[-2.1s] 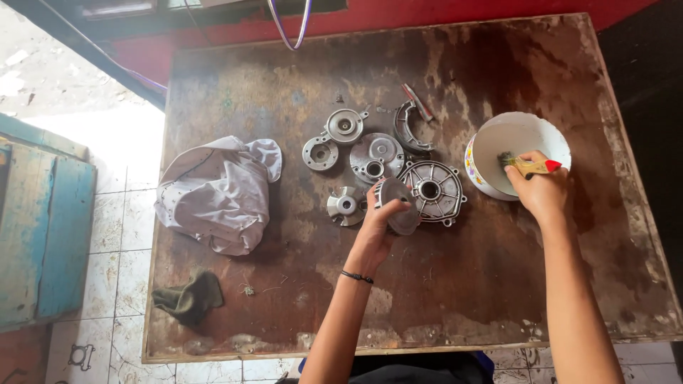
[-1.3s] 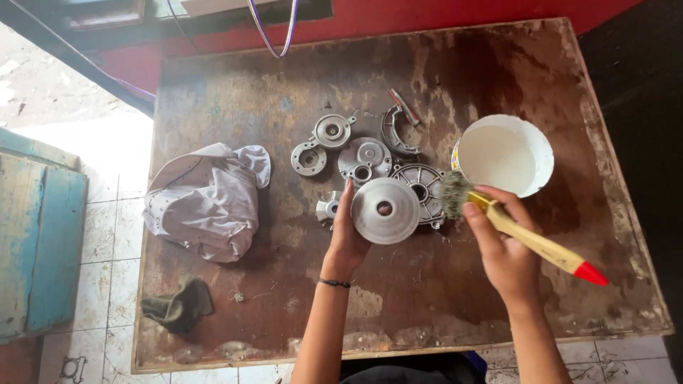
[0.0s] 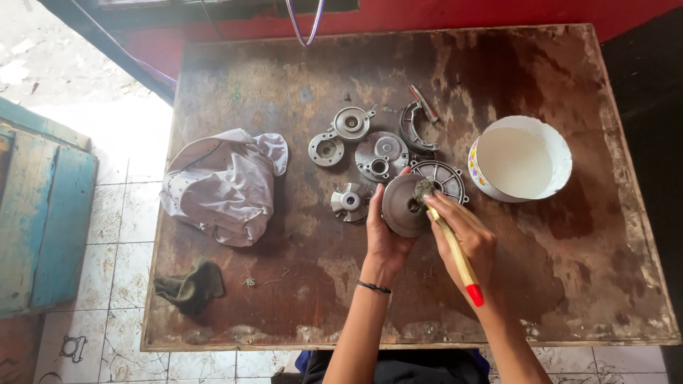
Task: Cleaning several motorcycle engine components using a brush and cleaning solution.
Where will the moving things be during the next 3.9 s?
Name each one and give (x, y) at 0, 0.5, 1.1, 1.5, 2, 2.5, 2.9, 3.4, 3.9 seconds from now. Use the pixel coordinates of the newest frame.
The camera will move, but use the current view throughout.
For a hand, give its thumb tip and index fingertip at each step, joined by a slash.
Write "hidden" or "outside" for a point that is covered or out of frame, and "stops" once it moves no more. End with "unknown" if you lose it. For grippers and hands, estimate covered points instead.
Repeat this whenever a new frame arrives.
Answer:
wooden paintbrush with red tip: (449, 242) (432, 272) (432, 270) (450, 247) (443, 270) (448, 258) (432, 255) (442, 241) (543, 155)
round finned metal pulley disc: (410, 205) (409, 186) (409, 187) (414, 200) (417, 213) (414, 205) (409, 200) (391, 195) (391, 193)
left hand: (377, 184)/(406, 167) (371, 171)/(403, 153) (368, 172)/(401, 155) (372, 168)/(420, 165) (378, 174)/(428, 190) (371, 168)/(421, 180) (365, 169)/(419, 174) (348, 169)/(400, 168) (348, 177)/(394, 163)
right hand: (428, 220)/(424, 197) (418, 239)/(410, 220) (424, 236)/(407, 214) (434, 221)/(412, 205) (420, 235)/(397, 228) (420, 226)/(394, 214) (411, 232)/(385, 223) (408, 231)/(391, 217) (521, 147)/(526, 130)

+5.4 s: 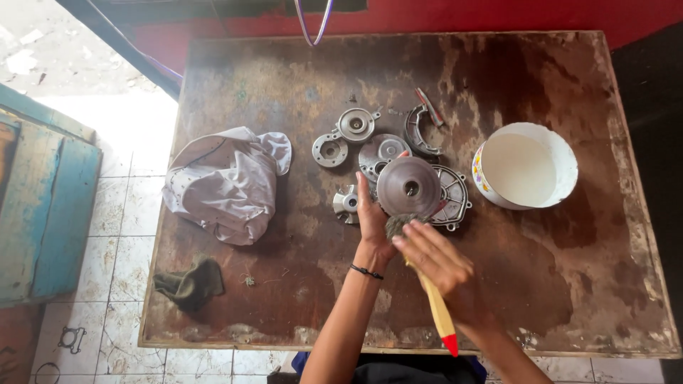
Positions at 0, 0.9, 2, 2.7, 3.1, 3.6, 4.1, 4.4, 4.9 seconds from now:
wooden paintbrush with red tip: (426, 283) (424, 263) (435, 270) (559, 184) (551, 166) (539, 175) (535, 152) (565, 159) (435, 251)
round finned metal pulley disc: (409, 189) (410, 196) (398, 195) (381, 209) (383, 221) (392, 224) (386, 226) (392, 218) (416, 194)
left hand: (352, 171)/(404, 155) (360, 178)/(409, 165) (349, 177)/(398, 162) (334, 196)/(377, 180) (336, 204)/(378, 188) (344, 204)/(389, 190) (336, 211)/(382, 194) (345, 200)/(388, 185) (371, 170)/(421, 164)
right hand: (416, 256)/(397, 238) (413, 231)/(399, 217) (417, 242)/(407, 225) (524, 174)/(517, 163) (546, 151)/(553, 140) (528, 170)/(527, 169) (525, 149)/(529, 148) (553, 153)/(550, 151) (425, 261)/(421, 236)

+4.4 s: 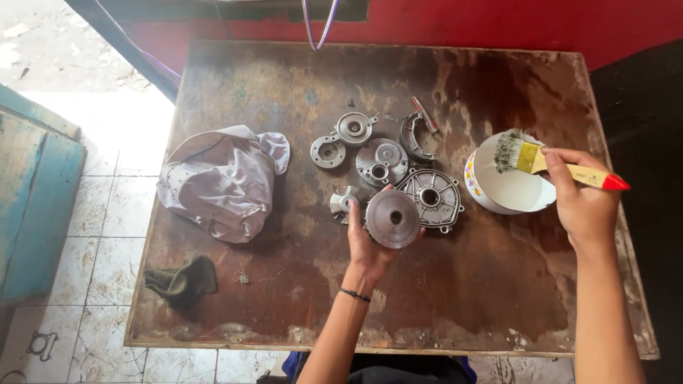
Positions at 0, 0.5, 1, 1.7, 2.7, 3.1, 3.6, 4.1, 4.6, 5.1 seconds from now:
wooden paintbrush with red tip: (558, 165) (438, 249) (438, 212) (440, 224) (467, 207) (446, 210) (477, 206) (463, 224) (565, 183) (545, 179)
round finned metal pulley disc: (393, 219) (416, 197) (413, 191) (405, 173) (404, 170) (419, 173) (426, 188) (425, 192) (384, 199) (404, 240)
left hand: (347, 200)/(389, 187) (374, 171)/(422, 167) (369, 162)/(420, 159) (355, 148)/(410, 139) (351, 149)/(405, 132) (378, 147)/(421, 138) (384, 153)/(431, 149) (386, 156)/(434, 157) (396, 207)/(381, 182) (392, 249)/(417, 244)
right hand: (547, 159)/(544, 157) (427, 259)/(424, 234) (428, 214)/(427, 201) (428, 232)/(428, 216) (463, 203)/(461, 202) (431, 208)/(440, 200) (463, 199)/(468, 201) (452, 220)/(457, 212) (562, 174)/(558, 177) (541, 168)/(543, 174)

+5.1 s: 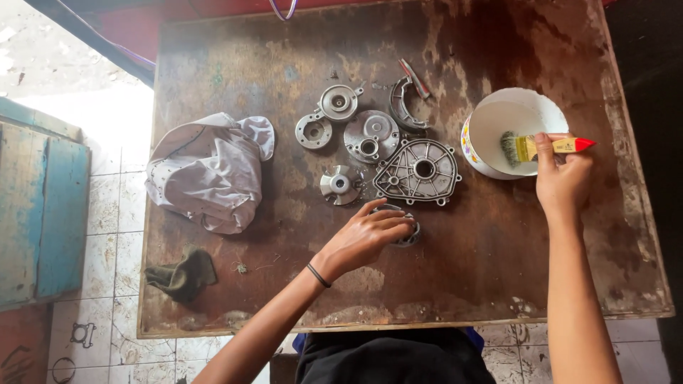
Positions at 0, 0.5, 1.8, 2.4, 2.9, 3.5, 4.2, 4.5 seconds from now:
wooden paintbrush with red tip: (544, 146) (539, 150) (416, 249) (403, 259) (406, 260) (421, 232) (420, 229) (433, 236)
round finned metal pulley disc: (395, 225) (368, 223) (389, 231) stops
left hand: (382, 237)/(406, 229) (336, 233)/(331, 194) (399, 259)/(370, 206) (393, 254)/(367, 203) (396, 256)/(367, 202) (401, 260)/(364, 204) (396, 259)/(372, 206) (397, 257)/(372, 205)
right hand: (539, 135)/(543, 141) (535, 138)/(541, 144) (400, 253)/(396, 237) (396, 251)/(387, 232) (393, 263)/(380, 245) (403, 236)/(394, 221) (404, 216)/(405, 202) (412, 237)/(413, 224)

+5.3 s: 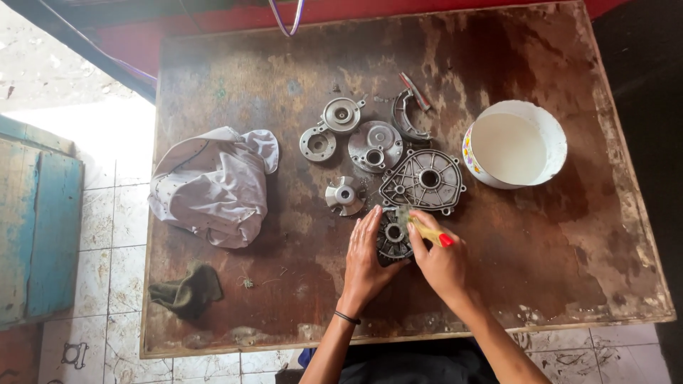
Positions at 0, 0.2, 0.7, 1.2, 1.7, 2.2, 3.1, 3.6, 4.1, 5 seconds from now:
wooden paintbrush with red tip: (425, 228) (429, 245) (395, 259) (446, 239) (486, 242) (431, 234) (426, 224) (566, 139) (544, 155) (394, 272)
left hand: (405, 259)/(378, 205) (404, 259)/(381, 205) (397, 248)/(364, 202) (407, 257)/(374, 200) (416, 255)/(389, 193) (415, 253)/(383, 197) (421, 252)/(380, 196) (420, 256)/(381, 198) (423, 257)/(382, 197) (391, 253)/(373, 212)
right hand: (413, 221)/(413, 208) (417, 238)/(419, 224) (386, 246)/(385, 231) (419, 238)/(419, 222) (459, 234)/(459, 218) (422, 231)/(423, 218) (411, 220)/(409, 205) (544, 138)/(549, 127) (516, 149)/(522, 137) (387, 259)/(382, 242)

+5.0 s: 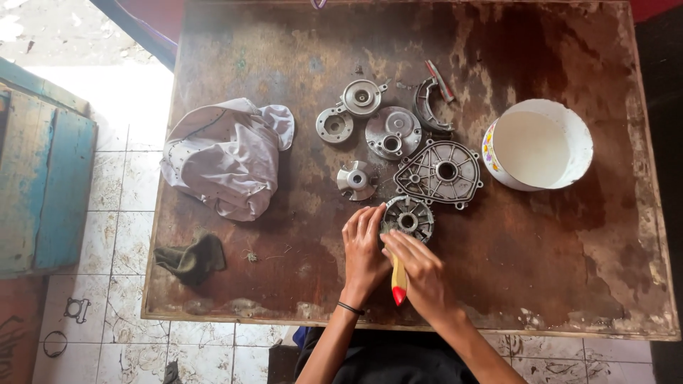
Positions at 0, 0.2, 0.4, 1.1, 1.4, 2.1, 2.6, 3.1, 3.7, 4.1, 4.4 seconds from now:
wooden paintbrush with red tip: (396, 267) (435, 246) (435, 230) (433, 248) (452, 212) (407, 239) (429, 236) (430, 248) (417, 257) (413, 252) (440, 236)
round finned metal pulley disc: (408, 221) (407, 221) (408, 222) (409, 222) (409, 223) (408, 219) (408, 218) (411, 221) (412, 219) (412, 219) (421, 212)
left hand: (394, 247)/(380, 205) (407, 254)/(381, 204) (409, 254)/(382, 205) (409, 253)/(383, 205) (412, 254)/(383, 205) (408, 249)/(382, 204) (409, 250)/(384, 203) (403, 248)/(385, 203) (405, 248)/(385, 201) (407, 249)/(387, 202) (412, 244)/(390, 207)
right hand: (391, 253)/(387, 235) (420, 238)/(420, 223) (426, 221)/(425, 205) (427, 245)/(428, 232) (434, 210)/(433, 198) (398, 229)/(395, 213) (415, 229)/(408, 208) (406, 249)/(401, 233) (402, 252)/(397, 236) (402, 245)/(399, 231) (422, 235)/(420, 220)

